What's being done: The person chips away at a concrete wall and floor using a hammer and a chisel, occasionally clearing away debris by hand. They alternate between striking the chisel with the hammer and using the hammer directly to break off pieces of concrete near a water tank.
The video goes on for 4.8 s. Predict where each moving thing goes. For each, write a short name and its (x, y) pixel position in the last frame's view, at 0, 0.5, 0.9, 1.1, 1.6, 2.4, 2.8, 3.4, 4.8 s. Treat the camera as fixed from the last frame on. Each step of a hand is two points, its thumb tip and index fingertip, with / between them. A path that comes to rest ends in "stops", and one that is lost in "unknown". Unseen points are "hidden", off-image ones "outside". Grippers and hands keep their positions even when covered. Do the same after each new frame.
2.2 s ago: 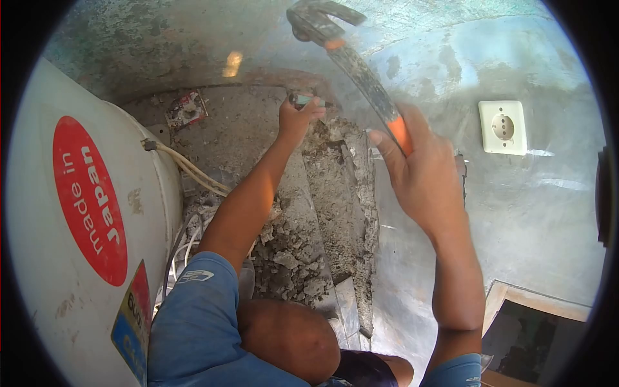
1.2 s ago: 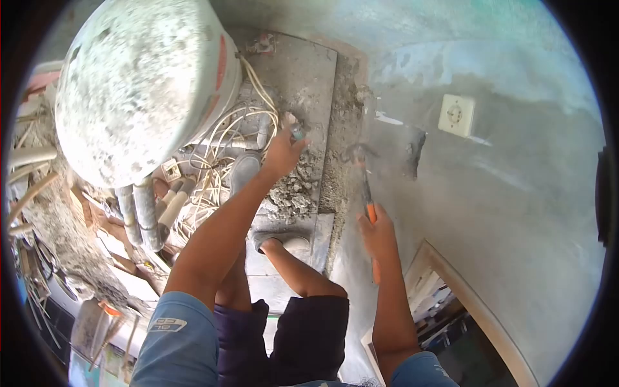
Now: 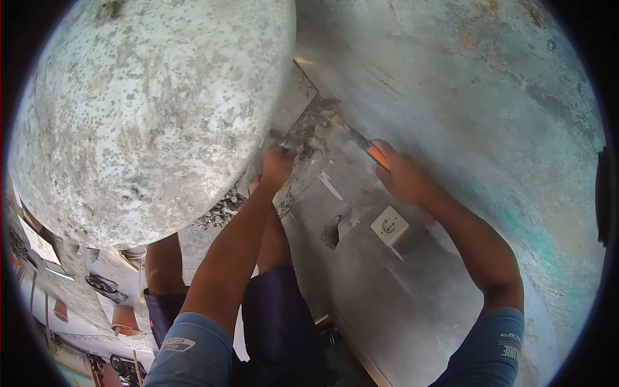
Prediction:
claw hammer with orange and black handle: (363, 143) (342, 110) (335, 120) (337, 127) (335, 127) (330, 116) (345, 95) (348, 106) (327, 131)
chisel with pale green handle: (284, 145) (315, 125) stops
left hand: (298, 149)/(295, 146) (323, 129)/(321, 127) (326, 130)/(324, 128) (325, 130)/(322, 129) (323, 133)/(321, 129) (325, 131)/(322, 128) (328, 131)/(324, 129) (320, 127)/(320, 125) (321, 130)/(322, 127)
right hand: (378, 169)/(377, 144) (365, 134)/(354, 108) (357, 139)/(344, 116) (359, 146)/(347, 127) (354, 147)/(343, 124) (344, 139)/(337, 111) (352, 130)/(348, 99) (361, 124)/(357, 93) (341, 163)/(338, 136)

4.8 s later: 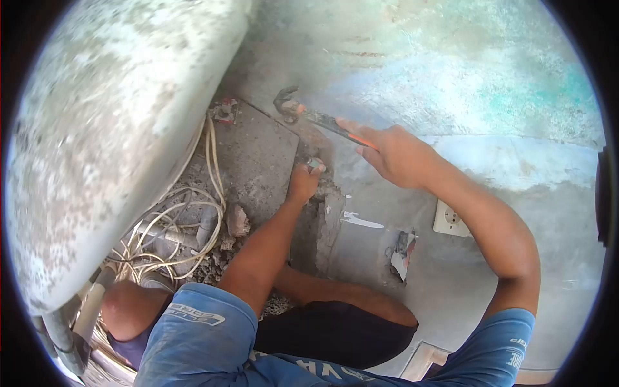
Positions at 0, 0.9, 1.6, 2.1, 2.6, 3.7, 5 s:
claw hammer with orange and black handle: (331, 125) (354, 154) (328, 132) (320, 100) (315, 81) (339, 78) (342, 138)
left hand: (320, 165)/(320, 163) (323, 168)/(317, 167) (319, 164)/(317, 164) (319, 166)/(316, 166) (319, 162)/(317, 162) (310, 158)/(311, 154) (326, 167)/(323, 164)
right hand: (367, 154)/(346, 126) (377, 171)/(359, 151) (359, 153)/(339, 130) (355, 133)/(336, 99) (349, 125)/(332, 94) (369, 113)/(352, 72) (361, 171)/(355, 138)

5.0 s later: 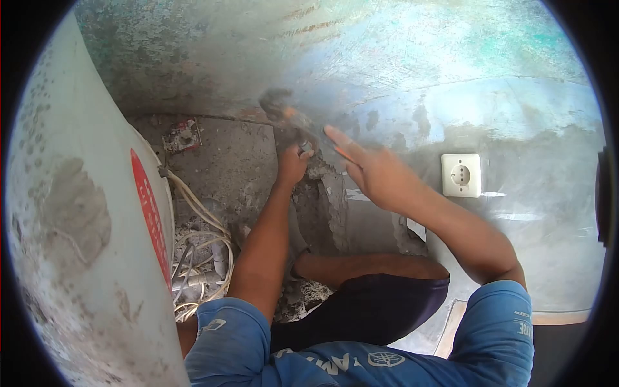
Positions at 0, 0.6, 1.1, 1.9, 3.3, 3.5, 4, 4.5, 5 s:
claw hammer with orange and black handle: (319, 135) (341, 167) (342, 167) (377, 149) (350, 181) (386, 137) (447, 132) (431, 156) (413, 157)
chisel with pale green handle: (306, 148) (308, 149) (310, 150) (315, 149) (315, 152) (317, 151) (320, 152) (299, 136) (300, 151)
left hand: (311, 151)/(307, 148) (315, 153)/(310, 148) (315, 153)/(308, 148) (321, 153)/(312, 147) (322, 161)/(317, 152) (322, 157)/(316, 146) (326, 159)/(320, 145) (302, 143)/(298, 136) (307, 157)/(305, 151)
right hand: (353, 166)/(334, 130) (354, 189)/(359, 157) (354, 194)/(355, 164) (370, 175)/(381, 145) (356, 204)/(365, 198) (381, 176)/(388, 173) (416, 161)/(416, 160) (403, 181)/(406, 185) (390, 181)/(390, 184)

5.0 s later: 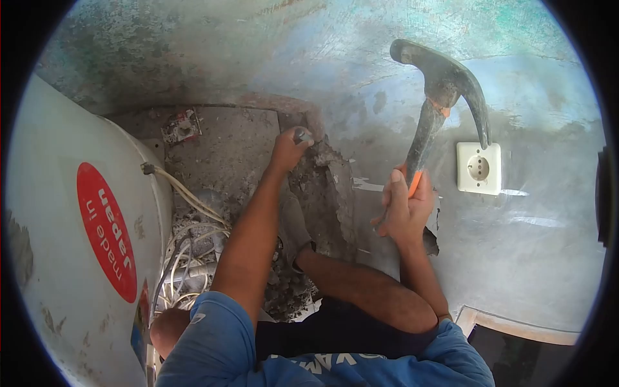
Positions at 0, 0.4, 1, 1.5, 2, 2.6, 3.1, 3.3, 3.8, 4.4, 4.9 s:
claw hammer with orange and black handle: (422, 145) (423, 135) (415, 111) (303, 83) (260, 95) (171, 50) (248, 17) (242, 50) (251, 90) (280, 120) (271, 118)
chisel with pale green handle: (303, 136) (274, 127) (294, 123) (295, 127) (294, 127) (297, 126) (289, 133) (283, 125) (293, 126) (296, 130) (294, 131)
left hand: (311, 144)/(309, 137) (281, 127)/(278, 124) (300, 121)/(298, 117) (300, 126)/(298, 122) (300, 128)/(299, 123) (303, 127)/(302, 122) (291, 137)/(289, 139) (286, 122)/(286, 122) (300, 124)/(299, 122) (302, 133)/(302, 132) (299, 130)/(300, 129)
right hand: (394, 172)/(395, 176) (398, 160)/(399, 164) (401, 143)/(398, 141) (351, 111)/(341, 78) (318, 112)/(278, 81) (242, 73)/(189, 31) (312, 48)/(263, 7) (303, 64)/(266, 33) (305, 105)/(271, 80) (321, 129)/(297, 108) (315, 132)/(288, 108)

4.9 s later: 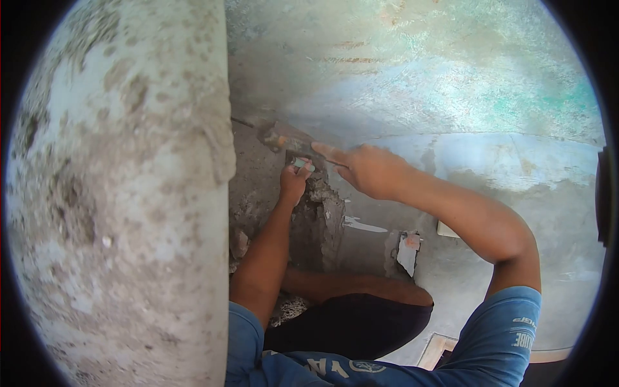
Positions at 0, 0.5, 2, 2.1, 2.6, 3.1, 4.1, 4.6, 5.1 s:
claw hammer with orange and black handle: (308, 148) (303, 142) (328, 158) (329, 118) (348, 93) (366, 83) (402, 110) (473, 188) (527, 353)
chisel with pale green handle: (303, 164) (306, 165) (309, 168) (309, 167) (310, 168) (311, 170) (303, 162) (295, 127) (355, 166)
left hand: (308, 164)/(309, 164) (312, 167)/(313, 164) (313, 171)/(311, 169) (315, 169)/(314, 166) (315, 170)/(313, 169) (317, 173)/(314, 170) (310, 166)/(305, 163) (302, 135)/(295, 127) (371, 155)/(369, 159)
right hand: (342, 169)/(323, 144) (343, 165)/(322, 139) (351, 165)/(331, 139) (342, 141)/(321, 100) (340, 124)/(324, 77) (338, 124)/(328, 83) (393, 144)/(400, 133) (421, 190)/(407, 188) (445, 287)/(435, 280)

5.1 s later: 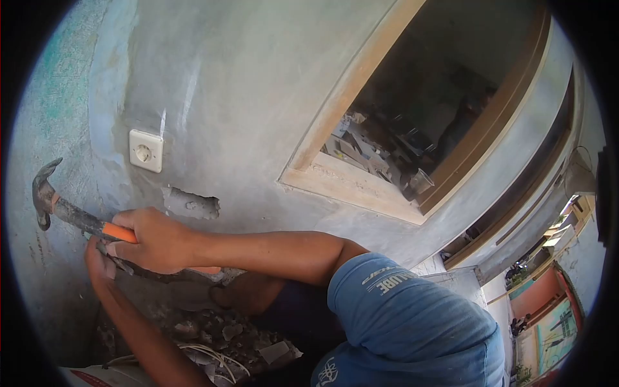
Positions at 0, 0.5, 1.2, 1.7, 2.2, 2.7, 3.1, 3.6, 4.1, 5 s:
claw hammer with orange and black handle: (97, 226) (120, 200) (171, 300) (147, 301) (146, 310) (142, 299) (142, 299) (142, 299) (155, 305) hidden
chisel with pale green handle: (104, 246) (89, 266) (93, 296) (97, 308) (96, 309) (94, 315) (95, 307) (103, 293) (114, 287) hidden
left hand: (97, 230)/(101, 231) (86, 250)/(83, 246) (96, 290)/(94, 289) (100, 304)/(97, 301) (97, 304)/(94, 304) (94, 312)/(90, 311) (95, 305)/(91, 304) (99, 291)/(94, 286) (119, 286)/(95, 278) (133, 290)/(120, 284)
right hand: (117, 260)/(124, 256) (131, 211)/(139, 209) (180, 312)/(188, 311) (156, 319)/(167, 319) (161, 324)/(167, 316) (121, 309)/(110, 300) (111, 295)/(105, 281) (147, 301)/(137, 290) (166, 317)/(168, 310) (159, 315)/(158, 314)

